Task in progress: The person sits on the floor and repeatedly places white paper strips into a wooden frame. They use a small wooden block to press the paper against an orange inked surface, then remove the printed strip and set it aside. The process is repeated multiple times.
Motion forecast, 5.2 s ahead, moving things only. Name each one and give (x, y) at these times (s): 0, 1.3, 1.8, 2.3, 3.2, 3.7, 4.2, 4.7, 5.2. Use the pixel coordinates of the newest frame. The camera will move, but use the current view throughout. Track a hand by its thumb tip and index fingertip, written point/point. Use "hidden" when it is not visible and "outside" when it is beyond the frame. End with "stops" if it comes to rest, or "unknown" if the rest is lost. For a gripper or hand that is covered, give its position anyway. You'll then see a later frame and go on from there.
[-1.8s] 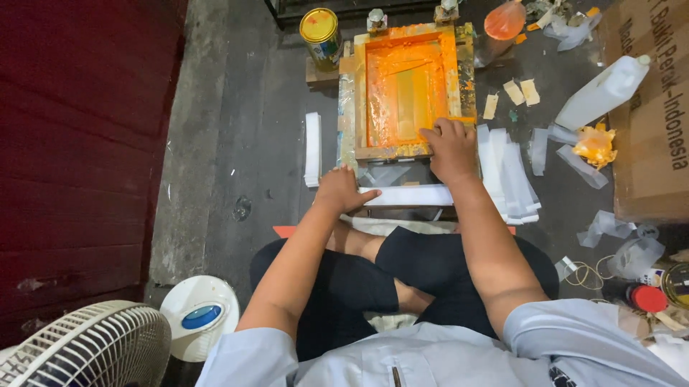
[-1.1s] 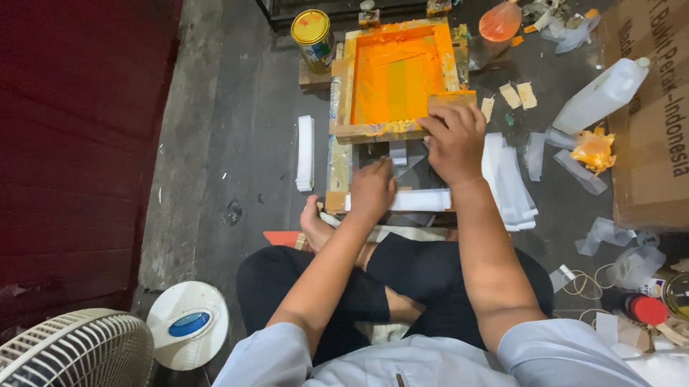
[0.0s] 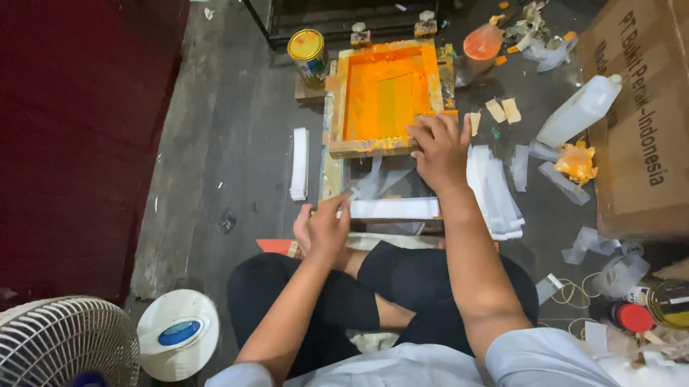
wooden screen frame with orange ink: (388, 97) (381, 115) stops
small wooden squeegee block: (437, 119) (431, 149) stops
translucent white paper strip: (366, 185) (366, 171) (368, 186) (329, 193) (284, 161) (287, 151) (294, 156) stops
left hand: (346, 203)/(346, 198) (347, 194)/(346, 193) (348, 216)/(348, 215) (302, 218)/(298, 213) (269, 199)/(277, 189) (279, 189)/(289, 180) (291, 186)/(297, 177) (288, 187)/(294, 177) (302, 197)/(299, 175)
right hand: (415, 150)/(407, 130) (363, 181)/(392, 138) (379, 165)/(406, 130) (357, 170)/(358, 162) (296, 130)/(296, 125) (294, 120)/(285, 117) (302, 123)/(290, 122) (302, 133)/(292, 123) (280, 146)/(286, 132)

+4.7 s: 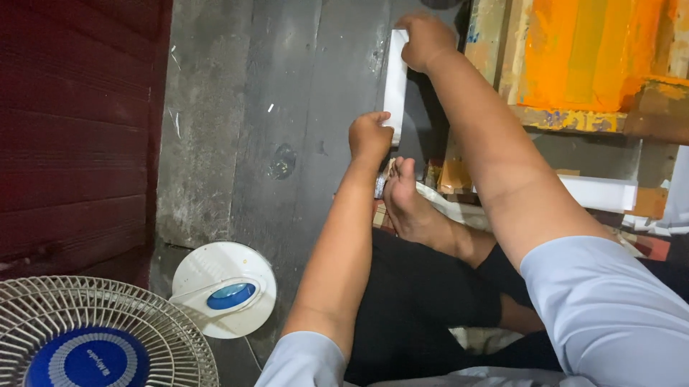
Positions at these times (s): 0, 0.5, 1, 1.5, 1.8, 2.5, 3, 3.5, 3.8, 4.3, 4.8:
translucent white paper strip: (396, 84) (396, 90) (398, 95) (398, 98) (403, 85) hidden hidden hidden hidden hidden hidden
translucent white paper strip: hidden hidden hidden hidden hidden (573, 209) (533, 186) (529, 183) (546, 197) (574, 201) (545, 194)
left hand: (383, 131)/(388, 115) (402, 148)/(401, 114) (411, 147)/(406, 132) (413, 153)/(412, 103) (411, 139)/(401, 93) (491, 213)/(499, 188) (478, 197)/(486, 183) (464, 186)/(476, 179) (476, 191)/(489, 173) (491, 186)/(500, 178) (461, 185)/(466, 187)
right hand: (414, 45)/(396, 25) (376, 62)/(383, 39) (377, 72)/(391, 42) (378, 59)/(383, 36) (434, 152)/(434, 144) (679, 225)/(672, 214) (593, 216)/(587, 200) (589, 207)/(583, 199) (625, 214)/(614, 205) (648, 223)/(646, 213) (623, 225)/(615, 219)

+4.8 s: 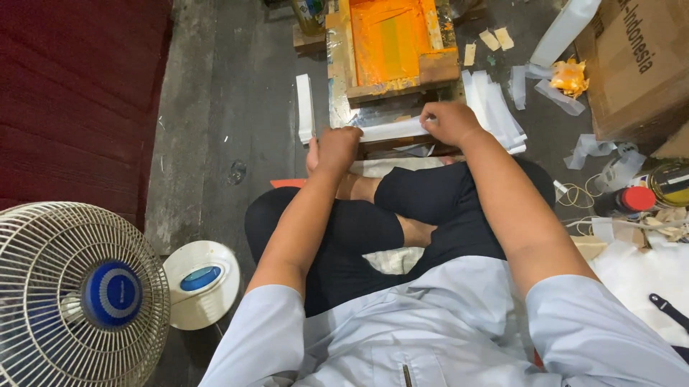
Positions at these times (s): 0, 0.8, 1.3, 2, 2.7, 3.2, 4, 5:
translucent white paper strip: (391, 128) (389, 128) (393, 125) (387, 103) (398, 107) (394, 111) (386, 113) (386, 116)
left hand: (351, 145)/(355, 146) (355, 136)/(355, 136) (351, 127)/(354, 124) (349, 123)/(346, 117) (364, 135)/(361, 126) (356, 137)/(352, 129) (347, 132)/(343, 126) (339, 136)/(343, 130)
right hand: (425, 124)/(422, 123) (425, 127)/(425, 127) (428, 119)/(428, 118) (415, 86)/(418, 84) (369, 128)/(371, 124) (391, 111)/(393, 110) (420, 101)/(422, 96) (431, 92)/(421, 96)

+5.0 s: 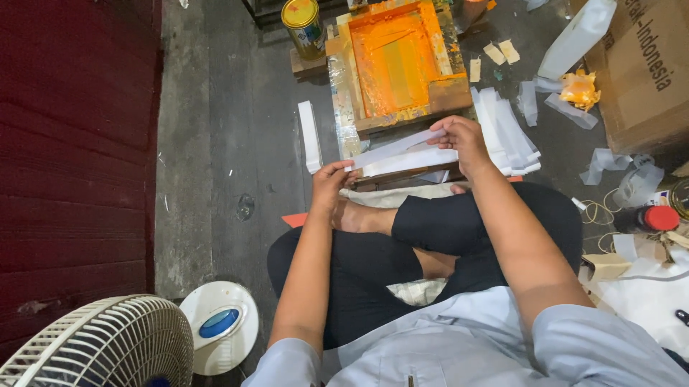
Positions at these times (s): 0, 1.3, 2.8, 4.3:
wooden screen frame with orange ink: (396, 65) (396, 65) (391, 52) (394, 16)
small wooden squeegee block: (450, 94) (450, 94) (446, 68) (453, 11)
translucent white paper strip: (396, 148) (407, 136) (385, 129) (399, 91)
left hand: (348, 169)/(351, 162) (375, 174)/(369, 164) (371, 165)/(364, 145) (404, 117)/(383, 104)
right hand: (444, 124)/(433, 128) (394, 150)/(391, 150) (419, 114)/(417, 91) (426, 45)/(425, 31)

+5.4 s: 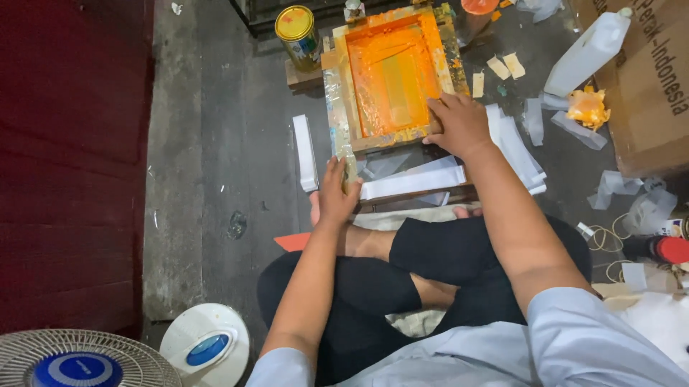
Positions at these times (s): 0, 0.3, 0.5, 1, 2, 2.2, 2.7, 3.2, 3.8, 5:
small wooden squeegee block: (450, 103) (449, 107) (440, 92) (391, 72) (398, 110) (388, 78) (389, 83) (399, 117) (389, 81) (381, 80)
left hand: (360, 180)/(344, 159) (360, 177)/(341, 155) (360, 174)/(340, 151) (358, 166)/(339, 146) (355, 165)/(336, 145) (356, 164)/(337, 145) (354, 163)/(336, 145) (352, 162)/(335, 143) stops
right hand: (426, 138)/(427, 102) (448, 120)/(436, 99) (440, 101)/(429, 88) (386, 70)/(388, 71) (396, 114)/(394, 113) (393, 87)/(386, 81) (389, 94)/(387, 82) (400, 125)/(399, 121) (383, 92)/(380, 77) (383, 97)/(377, 75)

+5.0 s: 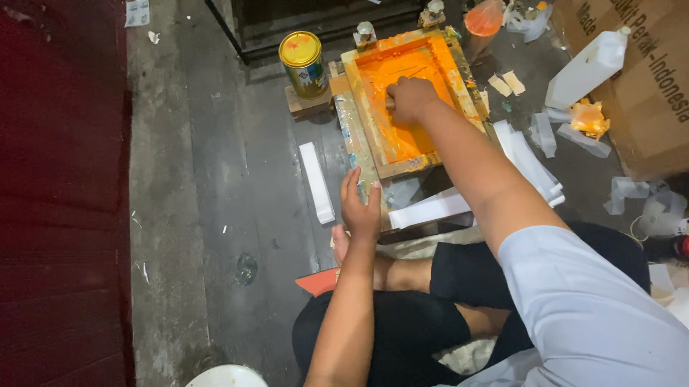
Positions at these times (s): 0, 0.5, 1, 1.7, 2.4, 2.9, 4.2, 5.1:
small wooden squeegee block: (395, 101) (421, 148) (400, 93) (420, 147) (399, 98) (428, 149) (475, 117) (478, 119)
left hand: (377, 185)/(360, 169) (375, 186)/(358, 170) (369, 185)/(355, 171) (370, 185)/(355, 171) (367, 183)/(353, 170) (373, 189)/(356, 172) (406, 195)/(377, 193) (409, 199)/(379, 196)
right hand: (399, 118)/(389, 96) (431, 155)/(419, 149) (408, 99)/(401, 103) (421, 155)/(418, 149) (399, 99)/(399, 100) (437, 154)/(419, 141) (457, 154)/(450, 128) (457, 155)/(451, 133)

